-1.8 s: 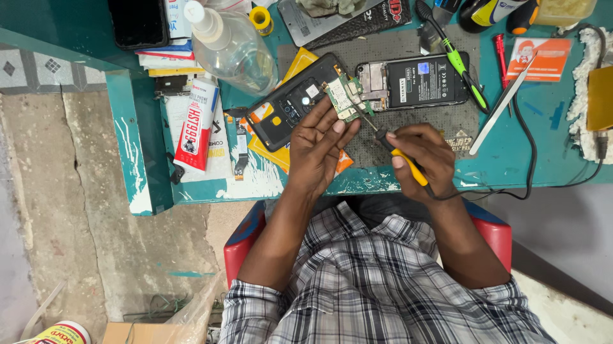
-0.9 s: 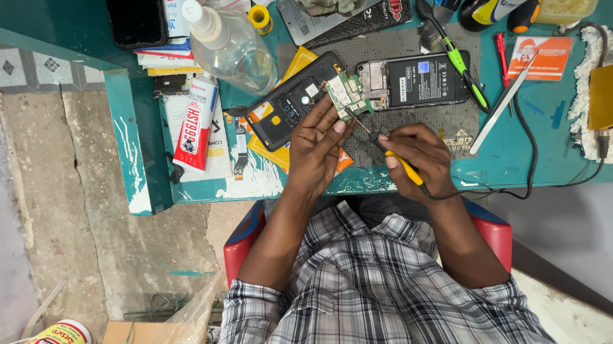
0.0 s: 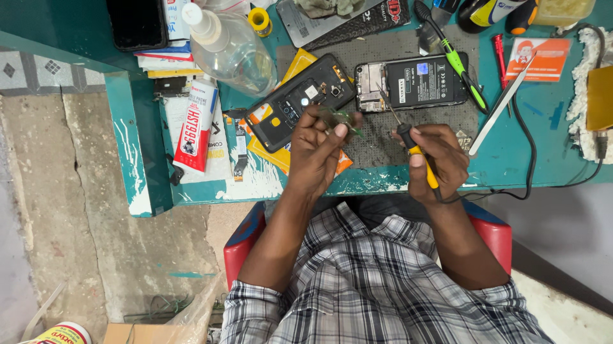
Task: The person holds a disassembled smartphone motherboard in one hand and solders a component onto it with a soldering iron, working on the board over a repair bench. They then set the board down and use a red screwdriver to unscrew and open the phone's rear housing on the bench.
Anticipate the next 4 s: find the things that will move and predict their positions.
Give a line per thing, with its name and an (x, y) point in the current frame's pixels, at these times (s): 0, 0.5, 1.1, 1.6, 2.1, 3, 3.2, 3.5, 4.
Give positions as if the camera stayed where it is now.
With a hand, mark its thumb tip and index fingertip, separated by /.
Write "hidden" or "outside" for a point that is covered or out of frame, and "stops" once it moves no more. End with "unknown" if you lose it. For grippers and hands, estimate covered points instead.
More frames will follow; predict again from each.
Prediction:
green smartphone motherboard: (340, 120) (339, 125) (342, 111) stops
yellow and black soldering iron: (415, 151) (409, 158) (386, 156) (392, 151) (393, 150) (389, 157) (389, 155) stops
left hand: (343, 130)/(331, 114) (342, 130)/(327, 96) (337, 122)/(313, 84) (339, 123)/(317, 82) stops
right hand: (410, 153)/(411, 131) (405, 158)/(406, 139) (380, 157)/(379, 142) (388, 150)/(385, 136) (388, 150)/(385, 137) (380, 158)/(378, 146) (381, 155)/(380, 144) (390, 151)/(389, 133) (383, 152)/(382, 140)

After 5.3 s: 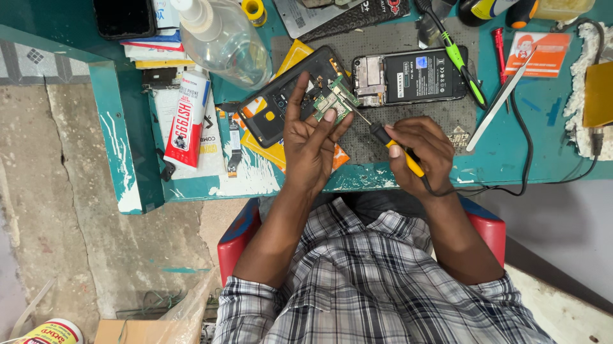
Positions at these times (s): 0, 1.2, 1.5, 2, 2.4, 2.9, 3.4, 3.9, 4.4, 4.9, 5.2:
yellow and black soldering iron: (392, 144) (392, 143) (392, 143) (394, 144) (394, 145) (393, 144) (390, 148) (394, 139) (393, 143) (421, 146) (417, 145)
left hand: (331, 114)/(304, 75) (328, 113)/(303, 76) (334, 115)/(308, 75) (340, 115)/(317, 76) (342, 115)/(315, 76) (342, 116)/(314, 75) (342, 114)/(315, 74) (340, 113)/(314, 76) (333, 113)/(306, 75) (338, 114)/(312, 78) (343, 115)/(318, 80)
right hand: (391, 143)/(389, 129) (391, 141)/(390, 129) (392, 141)/(390, 130) (393, 142)/(393, 130) (391, 144)/(393, 132) (391, 142)/(392, 131) (384, 147)/(383, 138) (397, 133)/(393, 123) (395, 137)/(392, 127) (424, 145)/(424, 128) (421, 143)/(419, 126)

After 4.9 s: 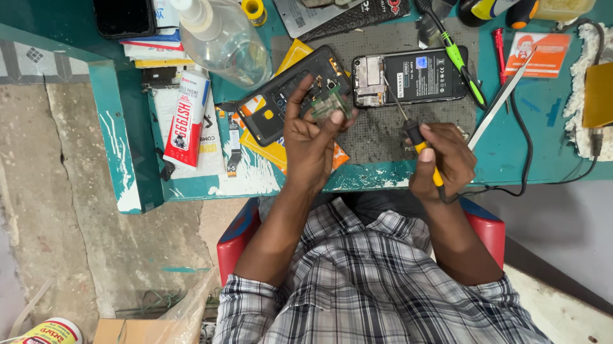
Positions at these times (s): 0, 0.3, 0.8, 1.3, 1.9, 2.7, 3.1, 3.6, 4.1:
green smartphone motherboard: (330, 104) (331, 111) (331, 111) (344, 106) (348, 110) stops
yellow and black soldering iron: (420, 146) (417, 145) (421, 149) (397, 151) stops
left hand: (337, 114)/(312, 78) (343, 115)/(318, 80) (341, 113)/(333, 102) (346, 115)/(335, 82) (343, 120)/(345, 107) (341, 123)/(341, 107) stops
right hand: (424, 145)/(424, 128) (420, 143)/(419, 126) (423, 150)/(425, 131) (392, 151)/(397, 140) (390, 150)/(391, 142) (392, 145)/(392, 138) stops

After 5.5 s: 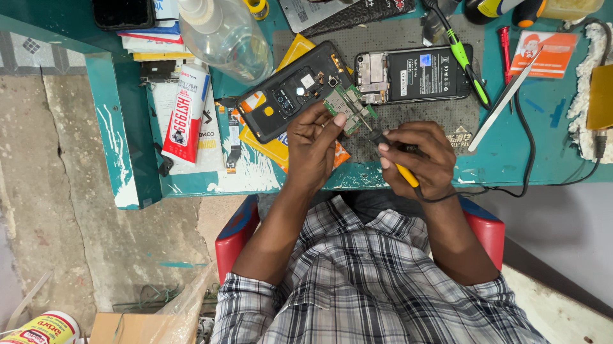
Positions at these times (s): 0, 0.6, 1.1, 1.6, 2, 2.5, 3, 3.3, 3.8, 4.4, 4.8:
green smartphone motherboard: (348, 108) (349, 108) (348, 107) (344, 105) (352, 108) (348, 108) (342, 105) (337, 103) (336, 115) (331, 109) (340, 100)
yellow and black soldering iron: (391, 156) (391, 154) (390, 153) (388, 150) (388, 147) (390, 146) (389, 148) (395, 155) (420, 148) stops
left hand: (341, 118)/(341, 101) (340, 119)/(342, 103) (342, 119)/(344, 102) (340, 116)/(343, 100) (344, 120)/(344, 102) (342, 120)/(344, 103) (334, 119)/(337, 100) (326, 112)/(324, 93) (337, 114)/(328, 108) (330, 116)/(338, 104) (341, 115)/(322, 91)
right hand: (381, 155)/(381, 148) (381, 153)/(381, 144) (382, 153)/(382, 144) (380, 150)/(383, 143) (382, 147)/(385, 138) (385, 147)/(387, 132) (386, 148)/(387, 133) (391, 156)/(396, 139) (415, 152)/(421, 129) stops

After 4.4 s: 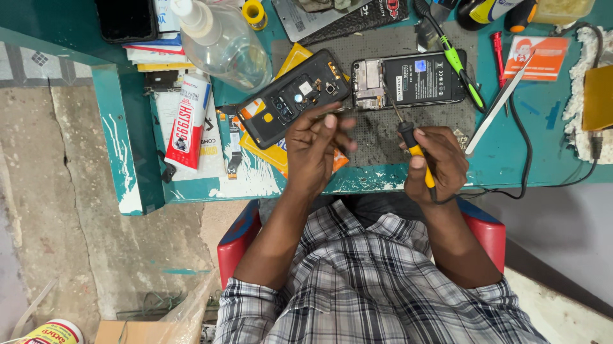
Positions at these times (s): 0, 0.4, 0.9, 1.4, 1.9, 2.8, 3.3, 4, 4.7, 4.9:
green smartphone motherboard: (330, 115) (339, 106) (345, 111) (348, 114) (343, 112) stops
yellow and black soldering iron: (415, 150) (415, 149) (411, 149) (403, 156) (396, 159) (388, 157) (386, 156) (394, 152) (387, 157) (388, 156)
left hand: (329, 122)/(337, 110) (340, 120)/(321, 98) (337, 118)/(339, 104) (345, 124)/(332, 94) (338, 122)/(333, 102) (333, 126)/(331, 107) stops
right hand: (411, 153)/(417, 132) (411, 153)/(417, 132) (405, 152)/(411, 132) (400, 158)/(402, 145) (389, 161)/(391, 153) (379, 158)/(383, 146) (379, 157)/(381, 147) (390, 152)/(391, 136) (381, 157)/(384, 144) (382, 156)/(384, 144)

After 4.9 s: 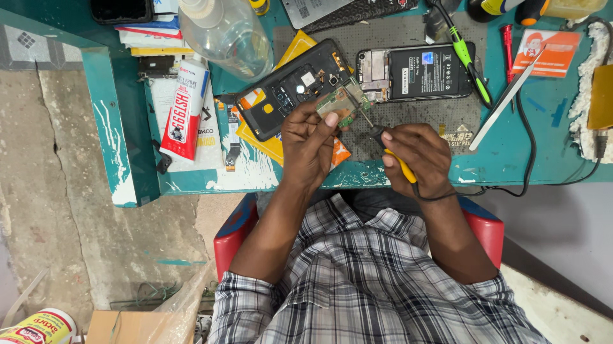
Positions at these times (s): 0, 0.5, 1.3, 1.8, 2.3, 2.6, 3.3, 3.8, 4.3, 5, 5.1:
green smartphone motherboard: (341, 103) (326, 101) (340, 101) (346, 103) (350, 98) stops
yellow and black soldering iron: (389, 150) (409, 163) (418, 154) (414, 153) (402, 146) (399, 144) (390, 150) (386, 154) (386, 154) (387, 150) (389, 148)
left hand: (332, 118)/(330, 99) (315, 106)/(316, 95) (342, 113)/(338, 100) (336, 111)/(330, 88) (336, 113)/(331, 90) stops
right hand: (383, 150)/(385, 137) (406, 165)/(409, 148) (413, 156)/(417, 135) (409, 155)/(414, 136) (397, 146)/(402, 131) (394, 144)/(396, 132) (381, 153)/(383, 142) (378, 158)/(378, 145) (376, 157)/(377, 145) (379, 152)/(380, 140) (381, 149)/(384, 137)

